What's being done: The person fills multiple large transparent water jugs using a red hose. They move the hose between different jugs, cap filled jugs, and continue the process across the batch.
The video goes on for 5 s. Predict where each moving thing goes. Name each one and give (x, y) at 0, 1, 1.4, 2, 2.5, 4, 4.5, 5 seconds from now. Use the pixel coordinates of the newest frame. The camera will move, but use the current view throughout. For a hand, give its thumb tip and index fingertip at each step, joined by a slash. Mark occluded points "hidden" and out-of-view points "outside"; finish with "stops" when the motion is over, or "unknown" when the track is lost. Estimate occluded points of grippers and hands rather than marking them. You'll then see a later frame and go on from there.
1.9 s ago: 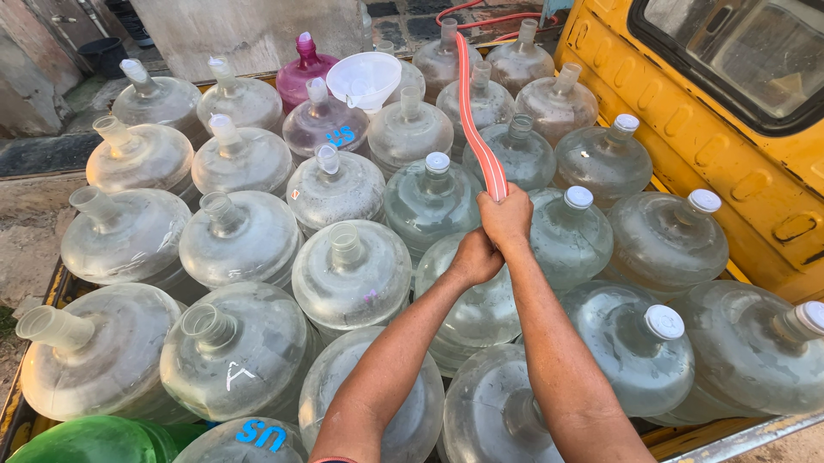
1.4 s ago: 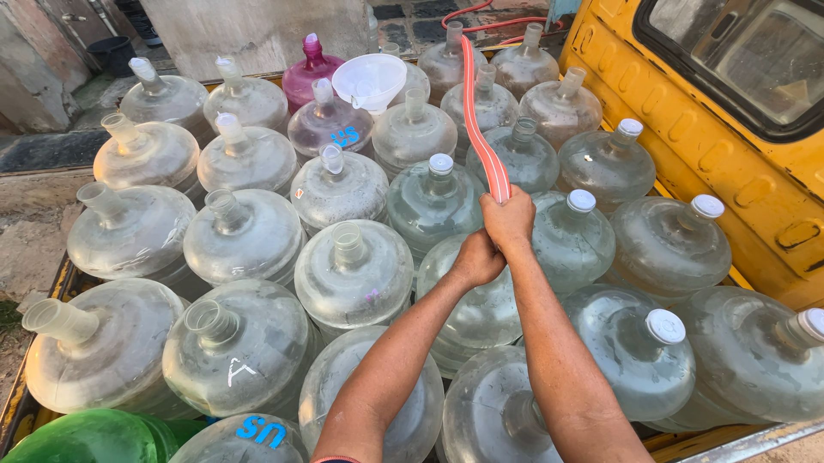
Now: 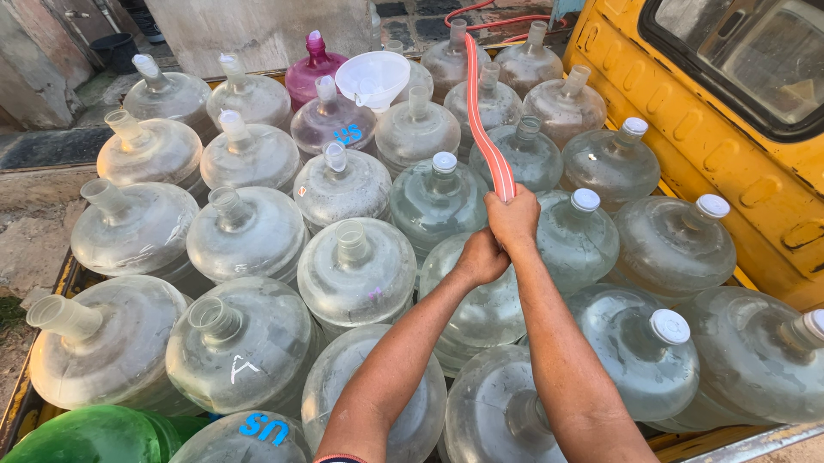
left hand: (513, 250)/(507, 241) (478, 235)/(462, 193) outside outside outside/(704, 443) outside unknown

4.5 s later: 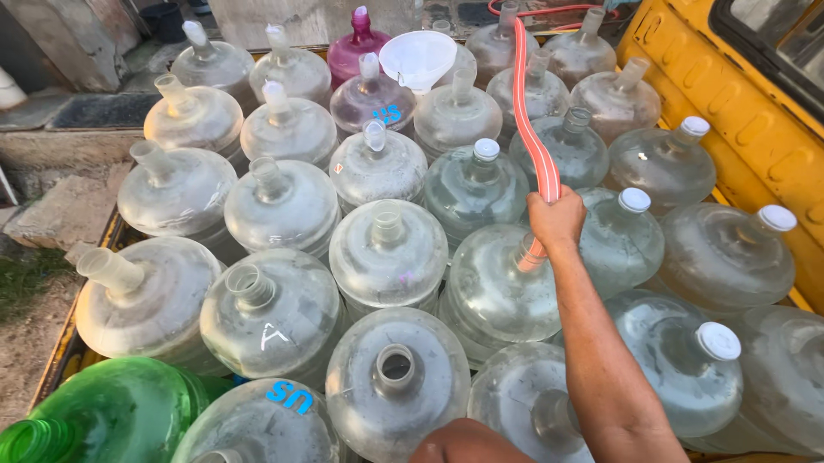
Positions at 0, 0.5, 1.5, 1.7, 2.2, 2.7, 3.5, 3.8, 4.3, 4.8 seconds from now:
right hand: (534, 196)/(544, 197) (531, 197)/(540, 200) (532, 180)/(542, 190) (531, 182)/(543, 193) (524, 182)/(533, 192) stops

